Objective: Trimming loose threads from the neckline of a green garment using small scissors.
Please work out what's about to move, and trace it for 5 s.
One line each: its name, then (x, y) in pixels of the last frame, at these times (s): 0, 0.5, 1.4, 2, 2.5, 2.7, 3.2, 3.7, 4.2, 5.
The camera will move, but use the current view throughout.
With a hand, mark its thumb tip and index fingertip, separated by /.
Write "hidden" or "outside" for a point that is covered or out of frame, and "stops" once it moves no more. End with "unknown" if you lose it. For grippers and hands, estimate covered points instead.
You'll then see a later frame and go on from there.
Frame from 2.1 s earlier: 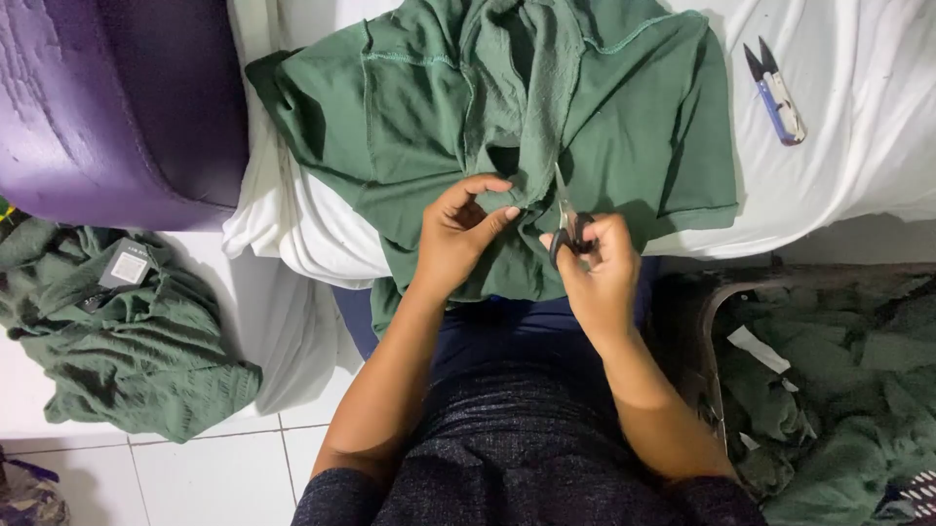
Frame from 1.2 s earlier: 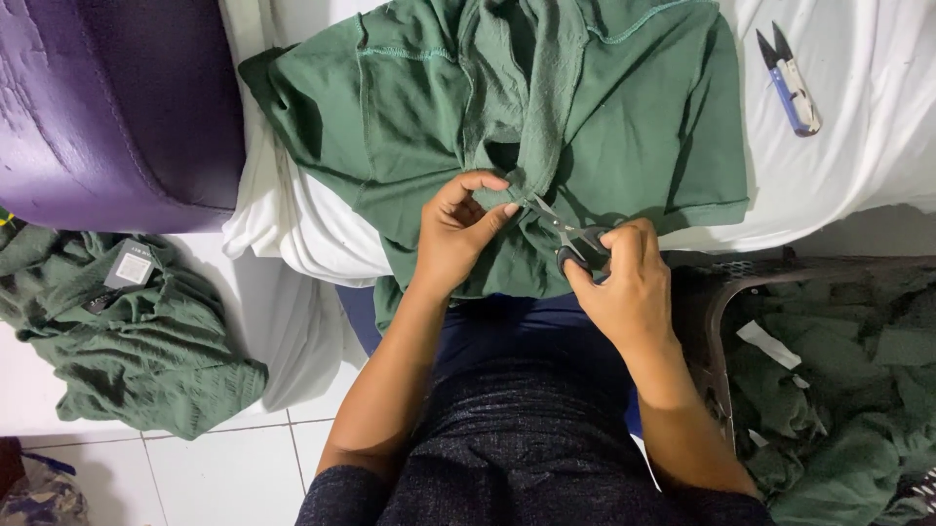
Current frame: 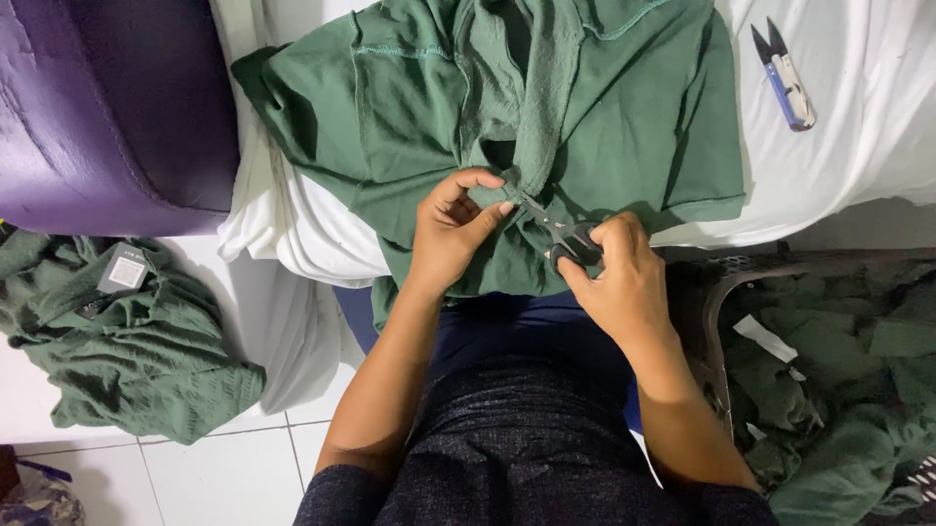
black-handled scissors: (562, 232) (562, 233) (565, 232) (566, 170) (583, 181) (579, 176) (557, 224) (535, 201) (553, 196) (587, 176)
left hand: (510, 205)/(499, 183) (510, 206)/(499, 184) (509, 205)/(494, 179) (505, 214)/(484, 171) (497, 154)/(466, 121) (473, 156)/(454, 131) (468, 164)/(470, 150) (462, 168)/(465, 141) (490, 137)/(497, 128) (491, 145)/(481, 154)
right hand: (566, 258)/(597, 240) (567, 258)/(599, 243) (566, 251)/(593, 251) (546, 186)/(580, 193) (555, 192)/(591, 196) (557, 186)/(592, 191) (535, 213)/(576, 229) (542, 193)/(555, 210) (528, 200)/(575, 202) (562, 179)/(593, 187)

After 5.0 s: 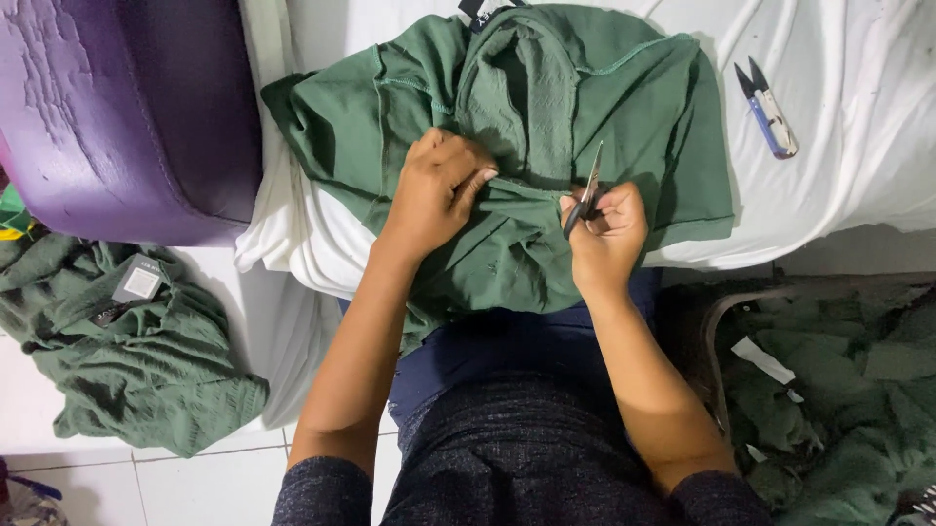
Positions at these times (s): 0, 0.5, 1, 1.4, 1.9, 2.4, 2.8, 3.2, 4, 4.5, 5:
black-handled scissors: (588, 197) (586, 195) (586, 194) (585, 199) (584, 211) (549, 226) (547, 226) (548, 227) (550, 223) (544, 215) (548, 215)
left hand: (500, 165)/(491, 173) (520, 172)/(522, 175) (516, 171)/(522, 167) (520, 182)/(517, 174) (515, 187)/(514, 178) (510, 189)/(511, 180) (509, 189)/(510, 180) (509, 188)/(510, 179) (510, 196)/(483, 178) stops
right hand: (565, 200)/(594, 207) (560, 200)/(591, 207) (562, 196)/(594, 205) (559, 199)/(592, 208) (570, 227)/(610, 227) (560, 256)/(594, 237) (557, 255)/(586, 235) (555, 253)/(584, 241) (563, 259)/(597, 235) (563, 249)/(596, 226) (573, 244)/(600, 228)

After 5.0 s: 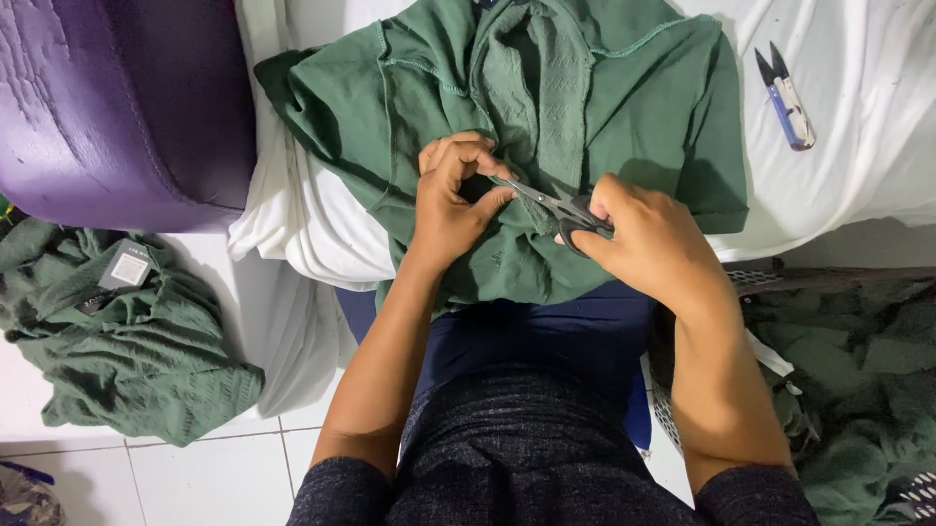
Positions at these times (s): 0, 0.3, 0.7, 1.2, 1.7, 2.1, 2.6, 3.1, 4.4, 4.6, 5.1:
black-handled scissors: (557, 206) (581, 191) (556, 207) (594, 173) (593, 200) (593, 221) (581, 214) (581, 211) (576, 211) (583, 205) (575, 215)
left hand: (519, 187)/(493, 165) (519, 186)/(512, 161) (524, 186)/(526, 179) (547, 177)/(552, 157) (546, 170)/(550, 153) (544, 169)/(548, 152) (544, 172)/(549, 155) (543, 170)/(550, 153) (535, 175)/(541, 162) stops
right hand: (581, 237)/(611, 221) (587, 228)/(620, 206) (550, 208)/(578, 205) (563, 181)/(599, 182) (580, 211)/(615, 208) (595, 247)/(632, 228) (593, 251)/(626, 221) (592, 245)/(625, 216) (585, 235)/(617, 218) (589, 232)/(622, 217) (580, 246)/(614, 221)

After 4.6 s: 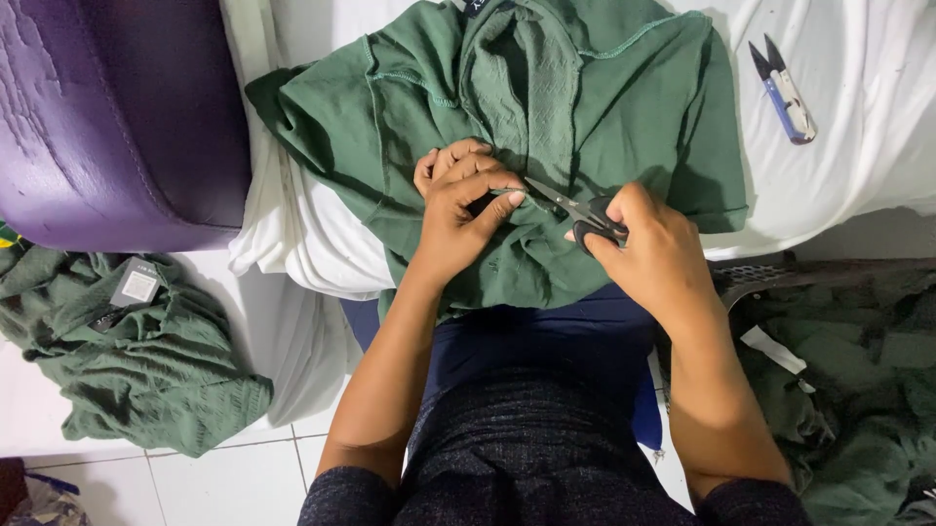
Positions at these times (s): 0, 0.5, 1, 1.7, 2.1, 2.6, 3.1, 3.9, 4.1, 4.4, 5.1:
black-handled scissors: (576, 210) (568, 222) (575, 213) (565, 210) (564, 226) (568, 226) (561, 199) (576, 174) (579, 179) stops
left hand: (521, 187)/(526, 174) (522, 187)/(527, 173) (521, 190)/(526, 176) (519, 191)/(523, 178) (520, 188)/(524, 177) (522, 192)/(526, 181) (522, 191)/(526, 180) (533, 206)/(529, 195) (554, 203)/(542, 193) (540, 195)/(542, 193) (538, 202)/(535, 158)
right hand: (584, 237)/(616, 221) (575, 252)/(607, 226) (583, 239)/(616, 227) (567, 239)/(604, 225) (570, 261)/(608, 237) (575, 255)/(610, 240) (548, 218)/(594, 202) (559, 191)/(597, 185) stops

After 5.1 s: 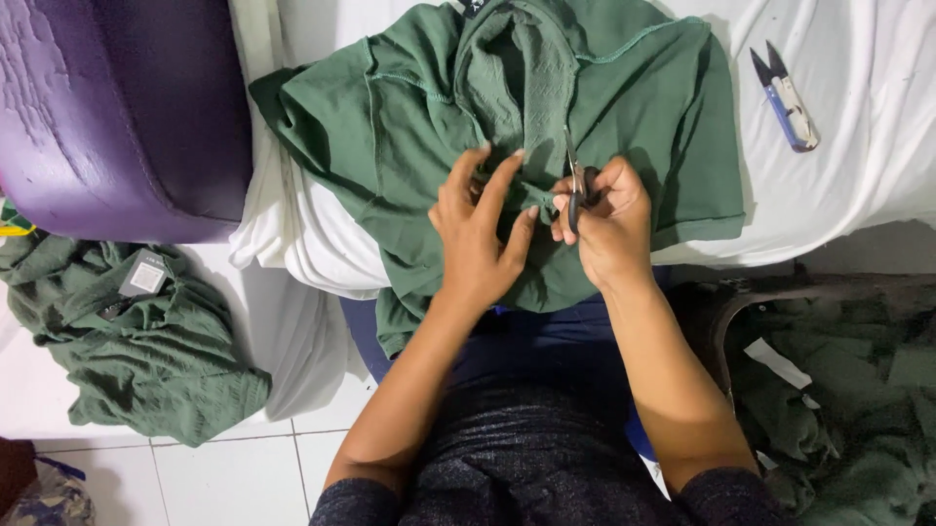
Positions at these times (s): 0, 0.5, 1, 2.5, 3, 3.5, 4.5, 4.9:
black-handled scissors: (576, 181) (577, 174) (587, 232) (590, 228) (591, 225) (590, 223) (579, 215) (577, 217)
left hand: (527, 200)/(523, 156) (525, 197)/(539, 179) (517, 190)/(533, 181) (520, 201)/(528, 191) stops
right hand: (553, 198)/(593, 189) (553, 191)/(593, 181) (600, 246)/(627, 233) (601, 246)/(626, 226) (603, 240)/(627, 226) (601, 237)/(633, 221) (589, 219)/(621, 214) (595, 211)/(619, 216)

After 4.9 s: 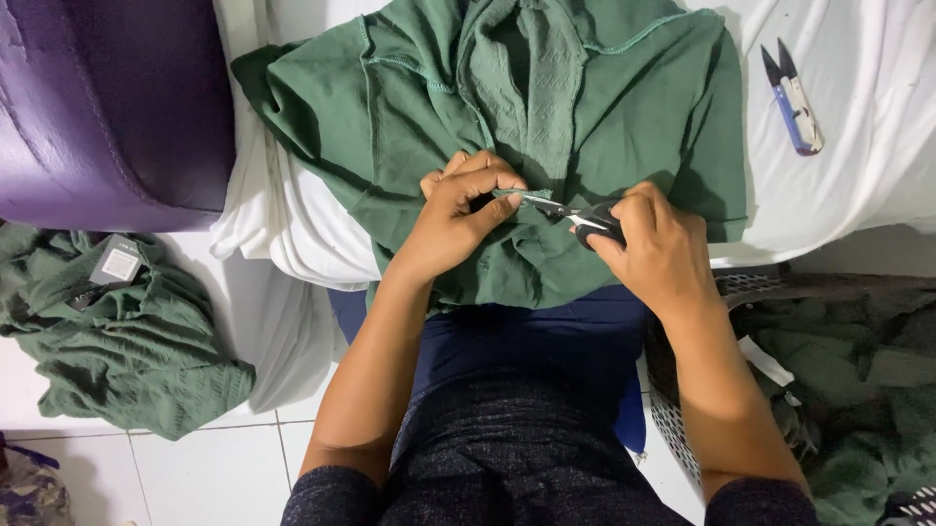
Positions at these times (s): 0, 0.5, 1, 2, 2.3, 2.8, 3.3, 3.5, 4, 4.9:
black-handled scissors: (578, 216) (559, 201) (569, 184) (545, 213) (541, 229) (529, 230) (539, 221) (540, 207) (511, 183) (512, 184)
left hand: (517, 193)/(533, 189) (521, 198)/(533, 185) (489, 178)/(480, 134) (519, 189)/(480, 152) (465, 180)/(449, 163) (500, 190)/(496, 192) (464, 190)/(476, 202) (487, 189)/(490, 191) (481, 186)/(490, 189) (479, 184)/(489, 192)
right hand: (596, 210)/(621, 217) (539, 209)/(590, 212) (546, 194)/(585, 196) (533, 222)/(569, 219) (530, 235)/(561, 230) (534, 238)/(557, 232) (521, 231)/(561, 227) (521, 218)/(562, 219) (512, 188)/(538, 189) (521, 195)/(540, 192)

